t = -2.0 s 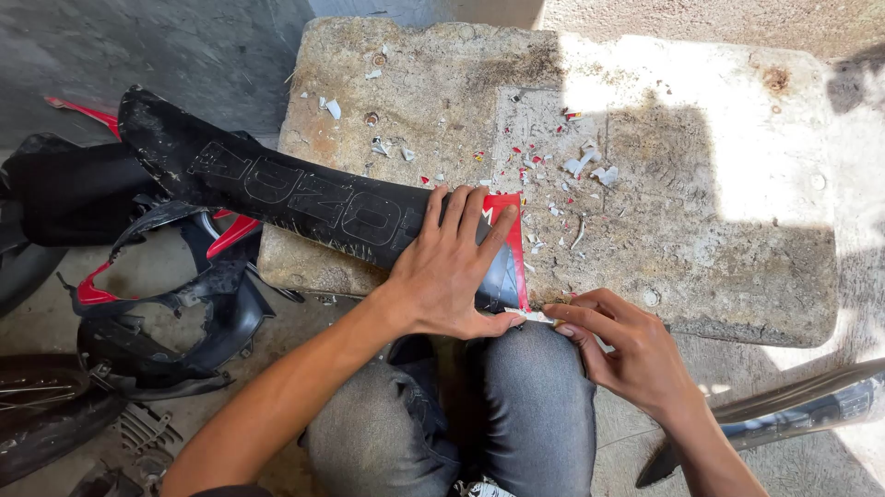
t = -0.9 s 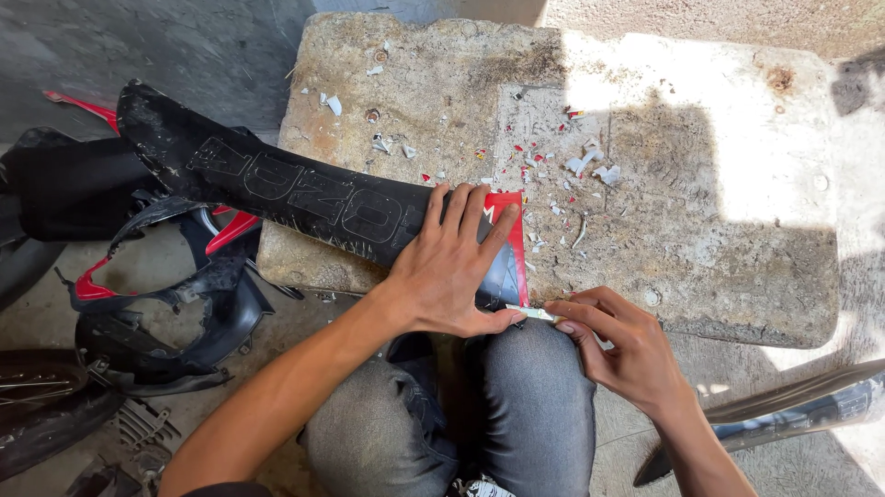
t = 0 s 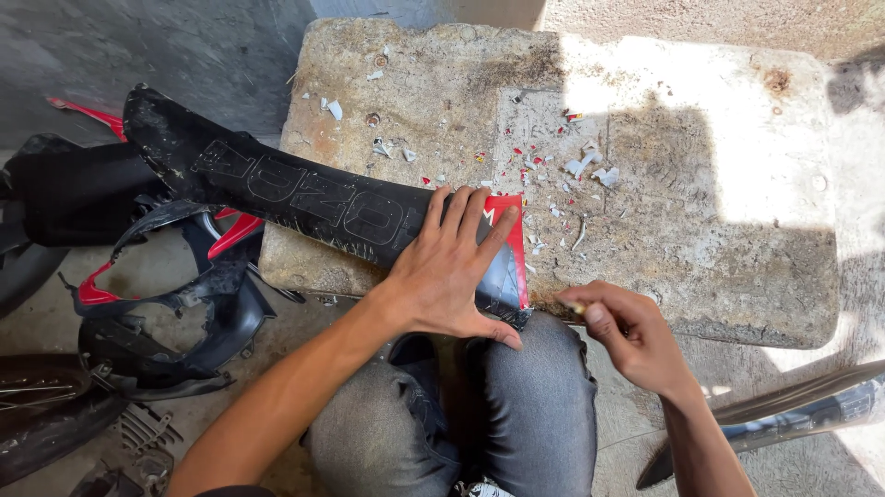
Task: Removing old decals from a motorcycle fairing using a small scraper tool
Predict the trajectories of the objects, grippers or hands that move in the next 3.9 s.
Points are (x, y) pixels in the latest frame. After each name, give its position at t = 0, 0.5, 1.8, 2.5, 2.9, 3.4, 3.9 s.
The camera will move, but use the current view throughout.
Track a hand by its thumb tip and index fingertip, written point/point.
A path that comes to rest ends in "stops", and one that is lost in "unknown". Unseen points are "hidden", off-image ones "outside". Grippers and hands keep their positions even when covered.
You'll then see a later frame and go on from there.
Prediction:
small yellow utility knife: (577, 308) (550, 325) (623, 264) (560, 318) (559, 320) (557, 317) (557, 311)
left hand: (519, 349)/(508, 201) (514, 334)/(510, 209) (516, 332)/(508, 208) (523, 321)/(510, 206) (521, 323)/(510, 204) (522, 318)/(505, 202) (520, 314)/(507, 203)
right hand: (583, 309)/(560, 301) (540, 319)/(534, 299) (572, 273)/(602, 261) (557, 320)/(542, 308) (557, 325)/(542, 310) (552, 326)/(542, 309) (546, 318)/(539, 300)

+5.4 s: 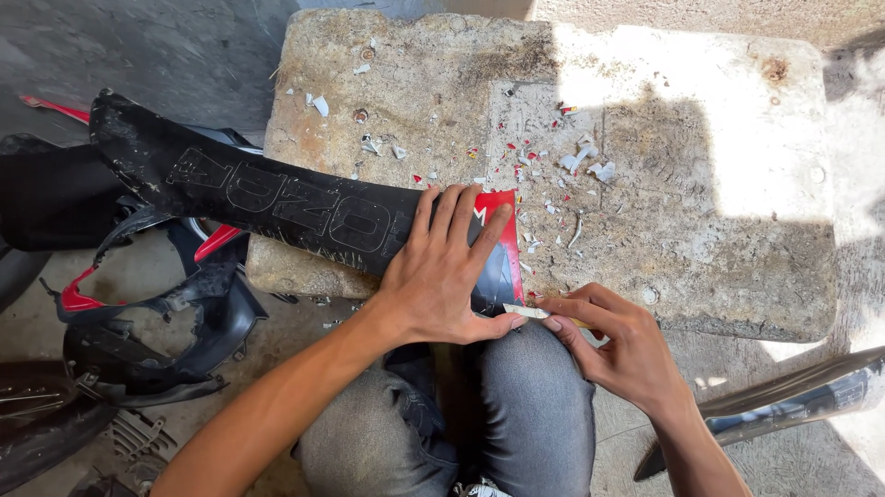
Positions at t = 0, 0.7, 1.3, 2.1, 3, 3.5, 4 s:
left hand: (516, 319)/(501, 201) (517, 316)/(502, 199) (516, 316)/(500, 206) (512, 312)/(500, 207) (506, 316)/(501, 205) (506, 307)/(499, 205) (508, 302)/(501, 206)

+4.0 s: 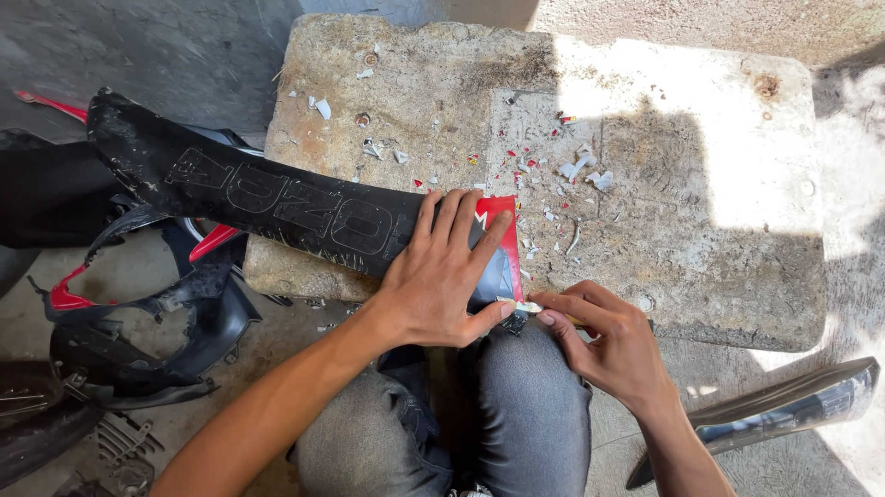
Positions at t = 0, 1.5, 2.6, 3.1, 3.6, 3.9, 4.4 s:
small yellow utility knife: (548, 312) (534, 313) (535, 305) (610, 238) (546, 315) (568, 305) (549, 316)
left hand: (507, 307)/(501, 211) (512, 330)/(501, 210) (514, 329)/(502, 211) (511, 334)/(500, 210) (522, 329)/(482, 198) (526, 333)/(483, 201) (524, 321)/(482, 202)
right hand: (543, 319)/(535, 304) (537, 316)/(524, 302) (538, 306)/(526, 290) (573, 241)/(584, 229) (552, 325)/(539, 304) (556, 318)/(557, 294) (551, 328)/(541, 308)

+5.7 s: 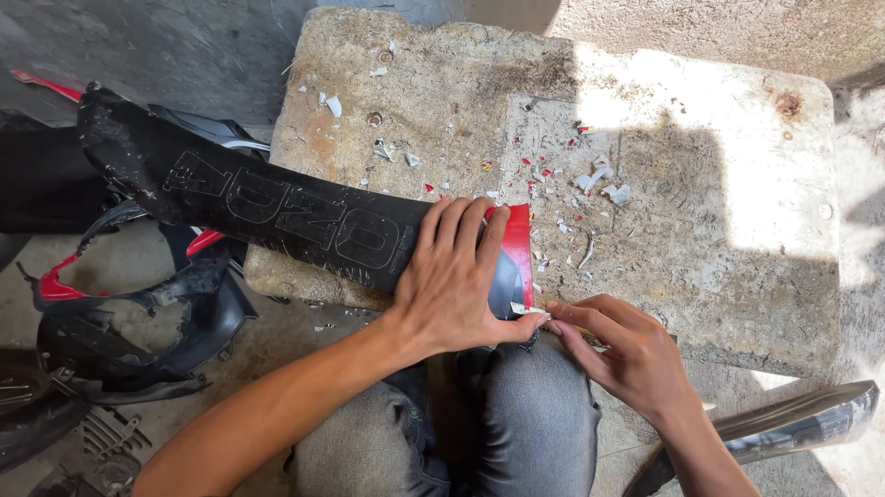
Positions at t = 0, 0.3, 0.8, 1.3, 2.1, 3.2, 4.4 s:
small yellow utility knife: (559, 319) (559, 318) (583, 306) (552, 302) (652, 226) (615, 191) (566, 316)
left hand: (538, 318)/(503, 210) (536, 316)/(505, 212) (537, 337)/(501, 208) (535, 343)/(501, 211) (538, 348)/(500, 212) (527, 357)/(501, 219) (517, 343)/(464, 195)
right hand: (558, 329)/(556, 317) (559, 329)/(555, 314) (554, 329)/(550, 295) (550, 312)/(541, 298) (600, 219)/(602, 219) (588, 186)/(585, 180) (526, 335)/(530, 338)

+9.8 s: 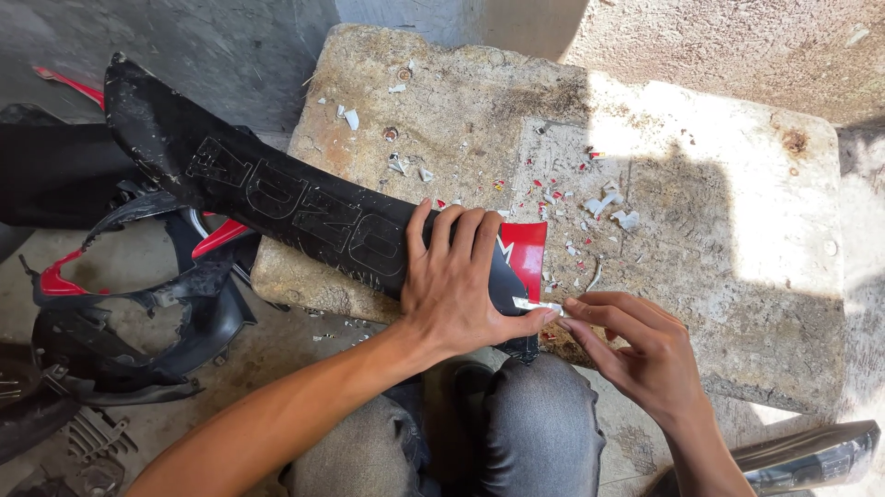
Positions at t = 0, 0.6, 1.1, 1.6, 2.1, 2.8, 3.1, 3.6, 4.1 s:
small yellow utility knife: (563, 311) (567, 313) (568, 309) (572, 316) (553, 302) (603, 278) (567, 319) (558, 316) (557, 311)
left hand: (550, 317)/(496, 219) (552, 322)/(497, 219) (547, 317)/(496, 219) (545, 340)/(497, 214) (542, 340)/(498, 220) (544, 347)/(496, 222) (550, 336)/(499, 211) (542, 319)/(499, 221) (545, 317)/(501, 220)
right hand: (571, 330)/(569, 315) (574, 332)/(573, 313) (575, 328)/(574, 310) (555, 324)/(544, 301) (562, 298)/(548, 273) (614, 283)/(580, 252) (573, 337)/(563, 306) stops

